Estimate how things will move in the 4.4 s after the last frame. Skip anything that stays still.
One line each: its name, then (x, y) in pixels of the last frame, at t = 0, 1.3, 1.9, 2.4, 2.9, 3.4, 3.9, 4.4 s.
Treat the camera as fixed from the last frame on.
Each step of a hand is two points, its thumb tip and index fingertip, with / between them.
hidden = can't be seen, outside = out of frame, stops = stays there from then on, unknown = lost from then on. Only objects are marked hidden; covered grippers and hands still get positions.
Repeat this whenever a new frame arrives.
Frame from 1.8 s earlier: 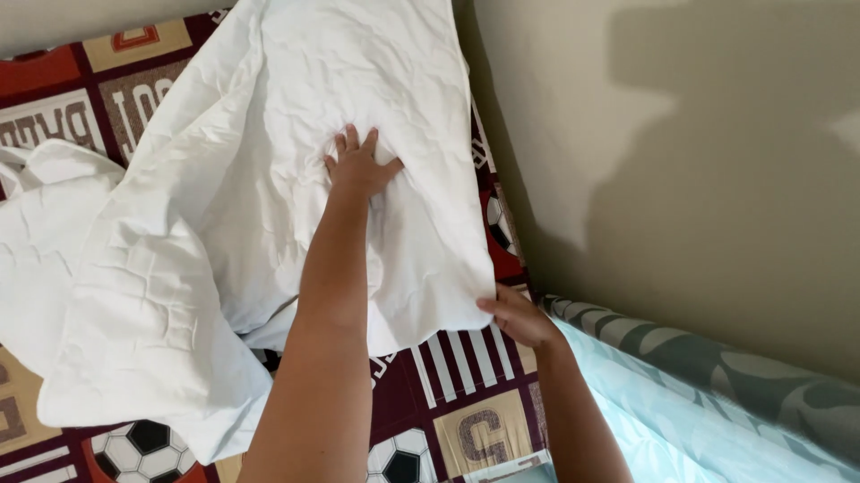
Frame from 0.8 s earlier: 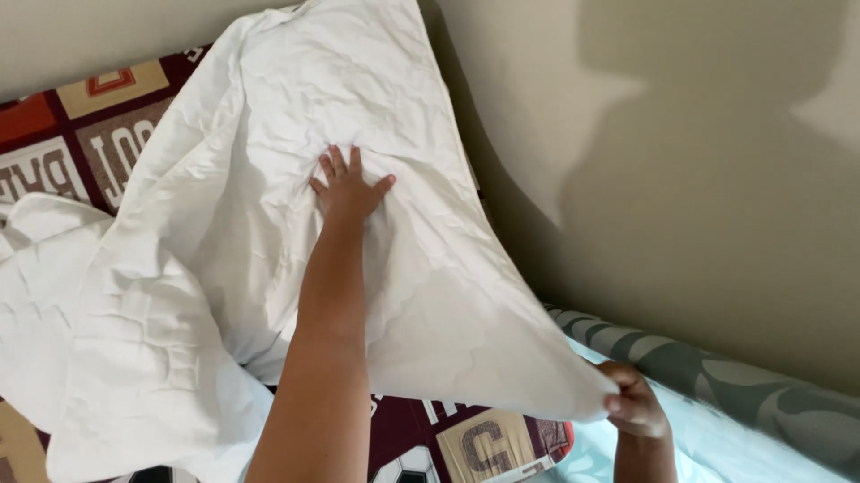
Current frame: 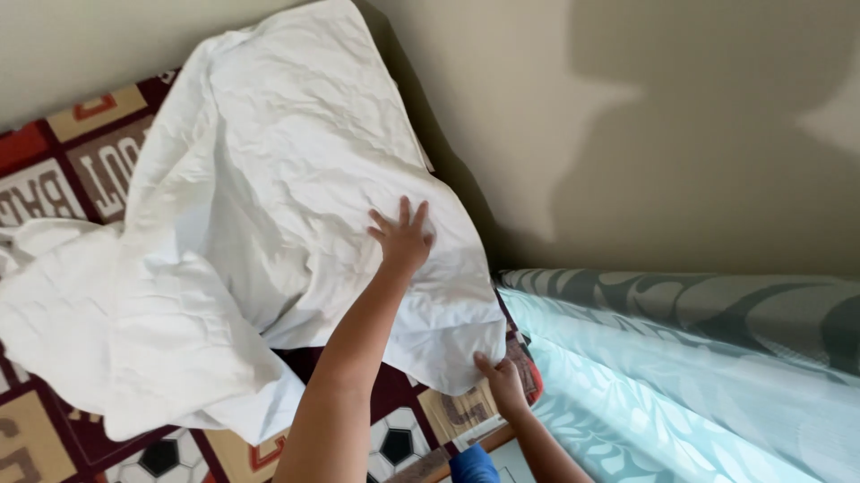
white quilted mattress protector: (262, 235) (305, 227) (324, 247) (318, 251) (322, 260) (323, 251) (330, 266) (338, 258)
left hand: (431, 239)/(425, 203) (474, 332)/(471, 318) (472, 375)/(473, 366) (458, 359)/(457, 360) (477, 377)/(475, 374) (477, 378)/(476, 376) (504, 403)/(491, 379) (481, 357)/(483, 353)
right hand: (484, 351)/(482, 351) (539, 318)/(558, 296) (503, 372)/(508, 365) (510, 388)/(512, 377) (500, 378)/(500, 373) (480, 377)/(479, 380) (477, 372)/(487, 376) (490, 370)/(483, 365)

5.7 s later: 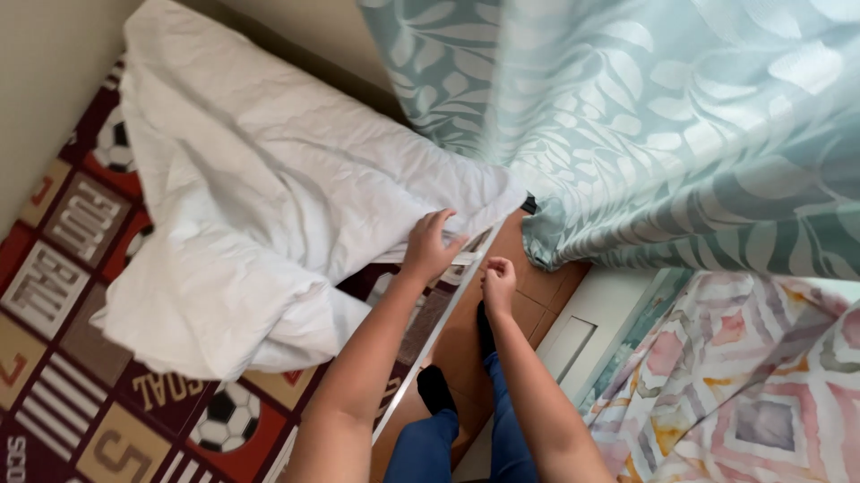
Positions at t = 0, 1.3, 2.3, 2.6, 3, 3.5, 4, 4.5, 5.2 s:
white quilted mattress protector: (269, 208) (220, 264) (189, 284) (180, 282) (142, 304) (118, 305) (110, 307) (159, 357) outside
left hand: (468, 243)/(453, 213) (227, 369)/(187, 369) (79, 408)/(73, 409) (117, 403)/(112, 400) (175, 406)/(172, 402) (167, 435)/(173, 422) (226, 376)/(215, 359) (156, 482)/(151, 468) outside
right hand: (487, 270)/(487, 258) (224, 355)/(245, 347) (220, 381)/(252, 321) (216, 344)/(223, 314) (9, 348)/(16, 295) (181, 408)/(182, 408) (123, 439)/(125, 426) (216, 480)/(229, 439) outside

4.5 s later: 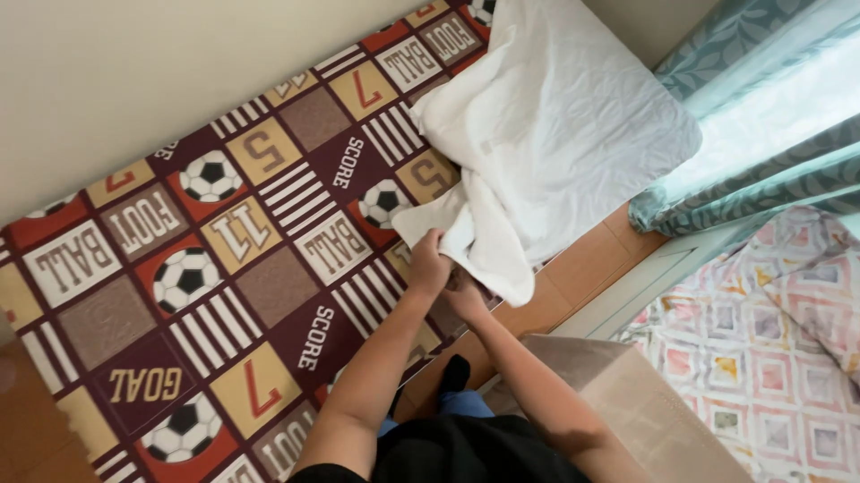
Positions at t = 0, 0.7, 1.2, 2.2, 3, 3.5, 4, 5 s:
white quilted mattress protector: (537, 148) (512, 186) (456, 218) (395, 226) (365, 231) (307, 263) (248, 275) (232, 347)
left hand: (446, 242)/(443, 233) (385, 280)/(393, 279) (214, 316)/(226, 306) (213, 375)/(225, 379) (166, 353)/(176, 347) (162, 410)/(173, 407) (116, 354)/(135, 367) (48, 464)/(61, 456)
right hand: (450, 277)/(455, 259) (391, 321)/(390, 305) (365, 362)/(360, 362) (279, 381)/(280, 375) (245, 402)/(259, 396) (194, 383)/(216, 375) (107, 436)/(124, 430) (89, 421)/(116, 421)

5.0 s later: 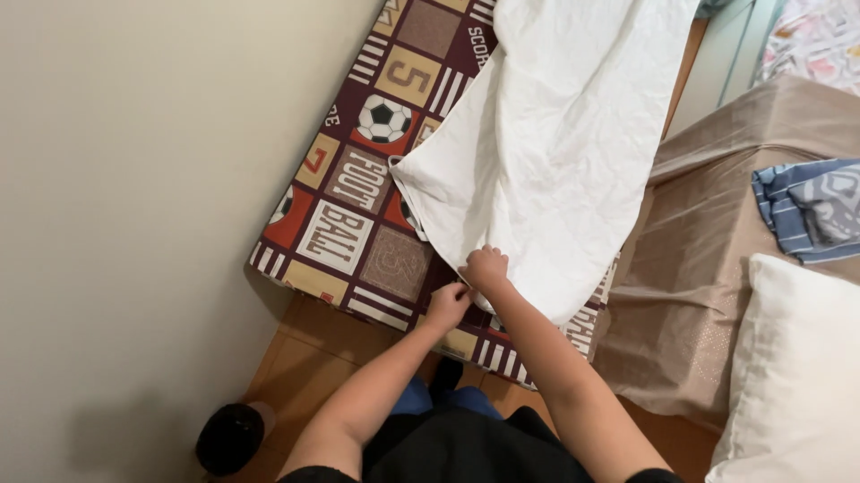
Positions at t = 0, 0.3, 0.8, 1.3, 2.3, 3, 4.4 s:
white quilted mattress protector: (558, 127) (555, 157) (544, 181) (543, 186) (528, 209) (505, 251) (472, 300)
left hand: (476, 292)/(471, 292) (434, 277)/(431, 281) (427, 273)/(435, 257) (440, 269)/(439, 269) (366, 266)/(378, 268) (290, 351)/(295, 342) (280, 413)/(281, 403)
right hand: (459, 273)/(471, 268) (467, 287)/(470, 284) (453, 300)/(455, 297) (459, 296)/(454, 301) (393, 322)/(387, 320) (362, 381)/(350, 378) (322, 451)/(320, 452)

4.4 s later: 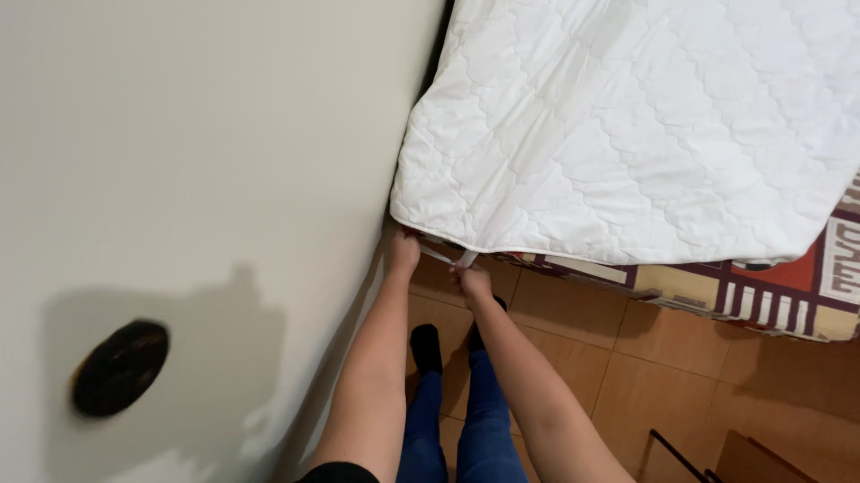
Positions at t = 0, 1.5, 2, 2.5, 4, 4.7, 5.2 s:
white quilted mattress protector: (632, 87) (658, 90) (694, 38) outside outside outside (829, 10)
left hand: (411, 229)/(407, 224) (464, 242)/(459, 243) (572, 236)/(563, 228) (691, 190)/(689, 174) (807, 181)/(797, 182) (856, 225)/(835, 219) outside
right hand: (456, 260)/(452, 264) (575, 248)/(567, 243) (697, 243)/(684, 239) (707, 215)/(705, 199) (809, 191)/(765, 191) (783, 208)/(775, 201) outside

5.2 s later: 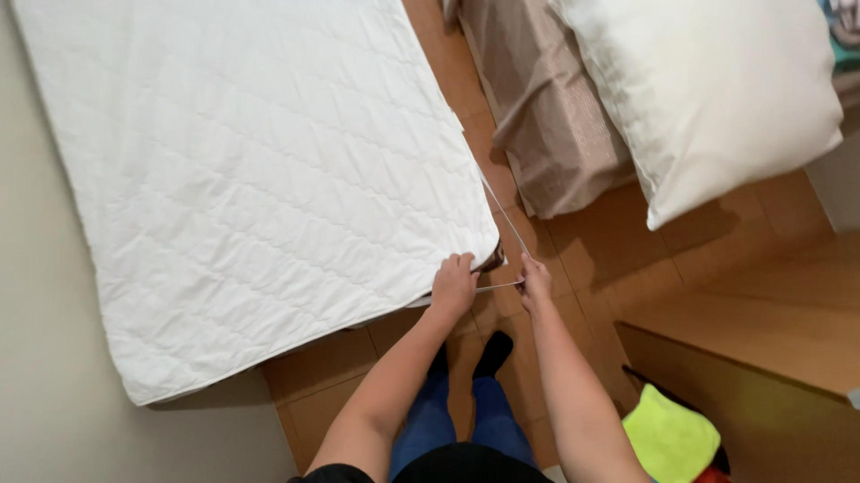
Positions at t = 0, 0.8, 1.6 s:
white quilted mattress protector: (249, 148) (253, 216) (275, 207)
left hand: (476, 274)/(472, 258) (467, 335)/(464, 322) (454, 340)/(445, 321)
right hand: (526, 254)/(525, 260) (511, 273)/(512, 268) (499, 290)/(504, 282)

